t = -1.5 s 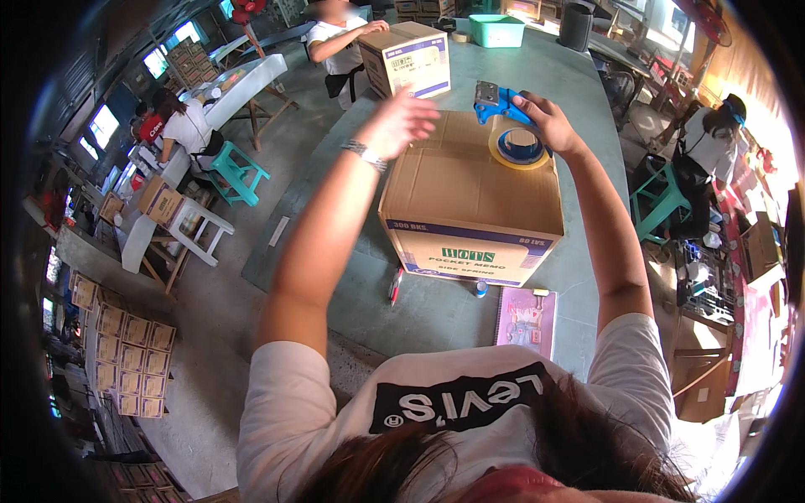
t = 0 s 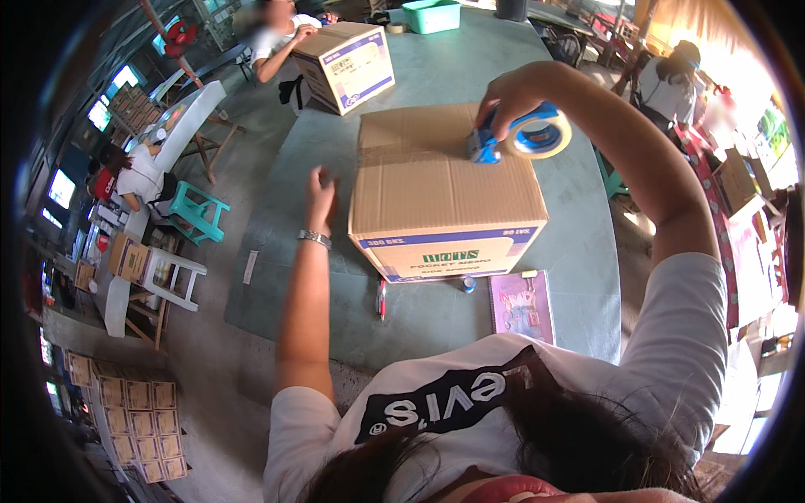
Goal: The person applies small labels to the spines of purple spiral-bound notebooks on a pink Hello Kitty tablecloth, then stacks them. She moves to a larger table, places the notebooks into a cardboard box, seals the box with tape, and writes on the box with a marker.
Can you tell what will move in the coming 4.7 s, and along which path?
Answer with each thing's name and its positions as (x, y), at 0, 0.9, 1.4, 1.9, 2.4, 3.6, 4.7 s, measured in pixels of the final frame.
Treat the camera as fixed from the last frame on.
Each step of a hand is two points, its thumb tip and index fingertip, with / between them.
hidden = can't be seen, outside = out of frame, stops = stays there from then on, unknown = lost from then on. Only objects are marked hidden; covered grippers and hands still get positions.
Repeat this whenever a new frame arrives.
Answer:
blue tape dispenser: (518, 133) (584, 219) (583, 266) stops
red pen and marker bunch: (381, 299) (389, 290) (393, 286) (355, 305) (383, 161) (387, 157) (394, 153)
left hand: (352, 174)/(345, 163) (570, 207)/(560, 195) (397, 292)/(386, 297) (343, 304)/(350, 301) (371, 312)/(349, 300) unknown
right hand: (515, 141)/(491, 127) (566, 227)/(561, 209) (469, 304)/(464, 299) (369, 294)/(365, 288) (377, 186)/(371, 179) (380, 184)/(383, 187) (386, 181)/(389, 184)

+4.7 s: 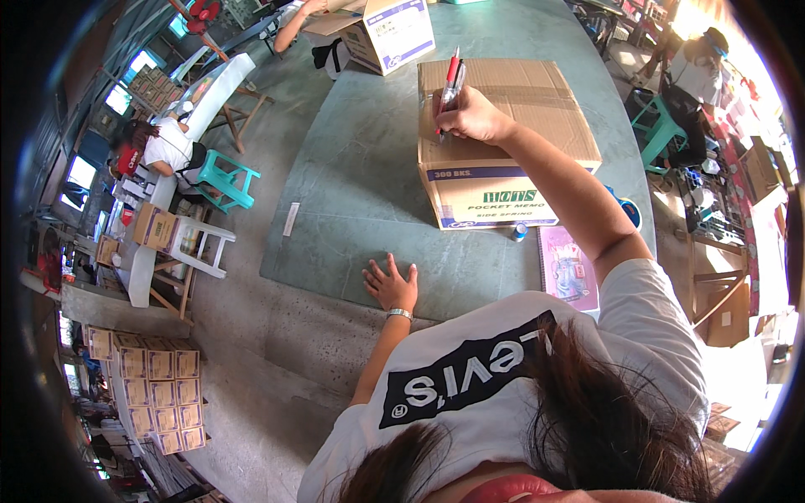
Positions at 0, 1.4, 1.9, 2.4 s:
red pen and marker bunch: (449, 93) (473, 239) stops
small blue stamp: (519, 233) hidden (574, 125) (631, 269)
left hand: (411, 267)/(387, 255) (408, 268)/(384, 256) (404, 269)/(384, 256) (567, 250)/(569, 229)
right hand: (438, 122)/(440, 125) (425, 116)/(440, 105) (560, 117)/(571, 123) (622, 275)/(631, 268)

